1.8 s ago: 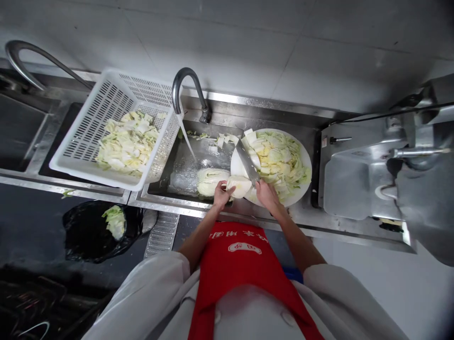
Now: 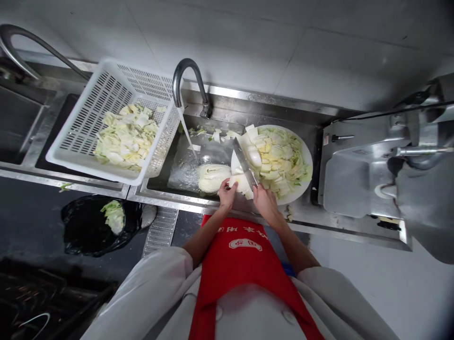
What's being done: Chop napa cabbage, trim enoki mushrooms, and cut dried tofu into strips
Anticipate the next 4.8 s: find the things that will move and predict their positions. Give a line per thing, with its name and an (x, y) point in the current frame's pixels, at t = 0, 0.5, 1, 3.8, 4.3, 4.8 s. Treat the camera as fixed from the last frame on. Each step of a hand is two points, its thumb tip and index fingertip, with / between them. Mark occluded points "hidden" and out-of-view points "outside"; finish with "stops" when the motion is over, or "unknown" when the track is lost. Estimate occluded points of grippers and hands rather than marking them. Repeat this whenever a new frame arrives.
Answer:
steel cleaver with black handle: (245, 165) (241, 172) (239, 165) (307, 206) (307, 207) (302, 213)
handful of chopped cabbage: hidden hidden hidden (248, 155) (172, 144) hidden
left hand: (237, 182)/(231, 181) (234, 181)/(231, 183) (239, 181)/(232, 181) (251, 151)/(245, 146) (171, 140)/(170, 135) (132, 145)/(133, 143)
right hand: (254, 188)/(256, 191) (249, 182)/(250, 185) (249, 186)/(251, 188) (303, 218)/(303, 227) (301, 219)/(303, 228) (295, 225)/(298, 236)

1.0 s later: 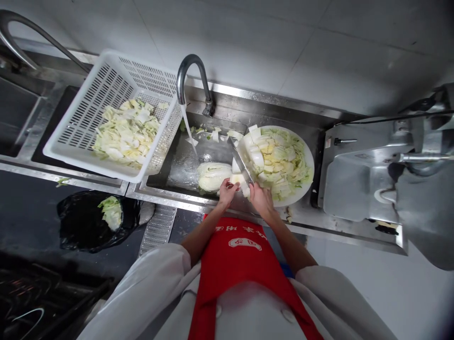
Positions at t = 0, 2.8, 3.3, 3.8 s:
steel cleaver with black handle: (242, 165) (308, 209) (308, 209) (303, 215)
handful of chopped cabbage: hidden (250, 155) (175, 141) hidden
left hand: (240, 181)/(234, 181) (254, 151)/(248, 146) (174, 137)/(173, 132) (134, 140)/(134, 138)
right hand: (251, 186)/(253, 188) (304, 220)/(303, 229) (301, 221)/(303, 230) (295, 227)/(297, 238)

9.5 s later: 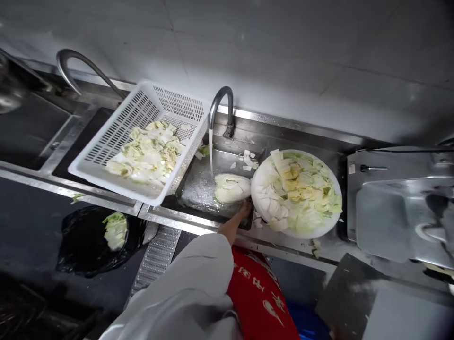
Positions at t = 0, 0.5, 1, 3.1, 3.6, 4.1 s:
steel cleaver with black handle: hidden hidden (344, 251) (355, 267) (342, 258) hidden
handful of chopped cabbage: hidden hidden hidden (258, 154) (140, 142) (164, 171)

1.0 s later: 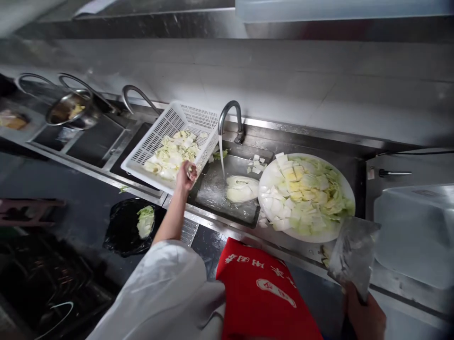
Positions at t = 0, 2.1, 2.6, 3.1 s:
steel cleaver with black handle: (355, 260) (366, 278) (350, 266) hidden
handful of chopped cabbage: hidden (264, 156) (169, 146) (185, 169)
left hand: (190, 159)/(193, 164) (270, 161)/(267, 150) (174, 151)/(162, 143) (188, 169)/(187, 165)
right hand: (346, 283)/(349, 301) (349, 292)/(349, 305) (336, 279)/(336, 294) unknown

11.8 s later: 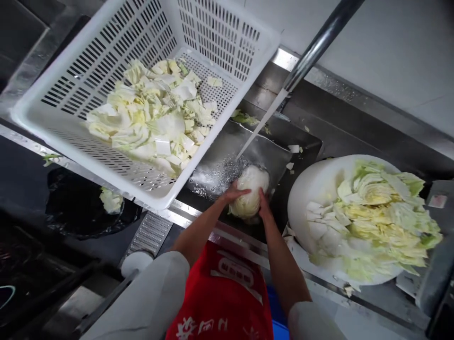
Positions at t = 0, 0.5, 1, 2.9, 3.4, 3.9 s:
white plastic colander basket: (149, 99) (149, 99) (149, 99) (202, 234) (236, 202) (238, 184)
large napa cabbage half: (250, 191) (294, 167) (302, 177) (237, 158) (259, 144) (259, 132)
left hand: (251, 190)/(245, 180) (280, 205)/(278, 136) (313, 186)/(282, 136) (124, 187)/(128, 179) (180, 175)/(176, 173) (189, 159)/(184, 162)
right hand: (258, 186)/(257, 182) (294, 201)/(320, 160) (328, 172)/(340, 136) (284, 240)/(279, 229) (294, 219)/(299, 223) (285, 207)/(282, 206)

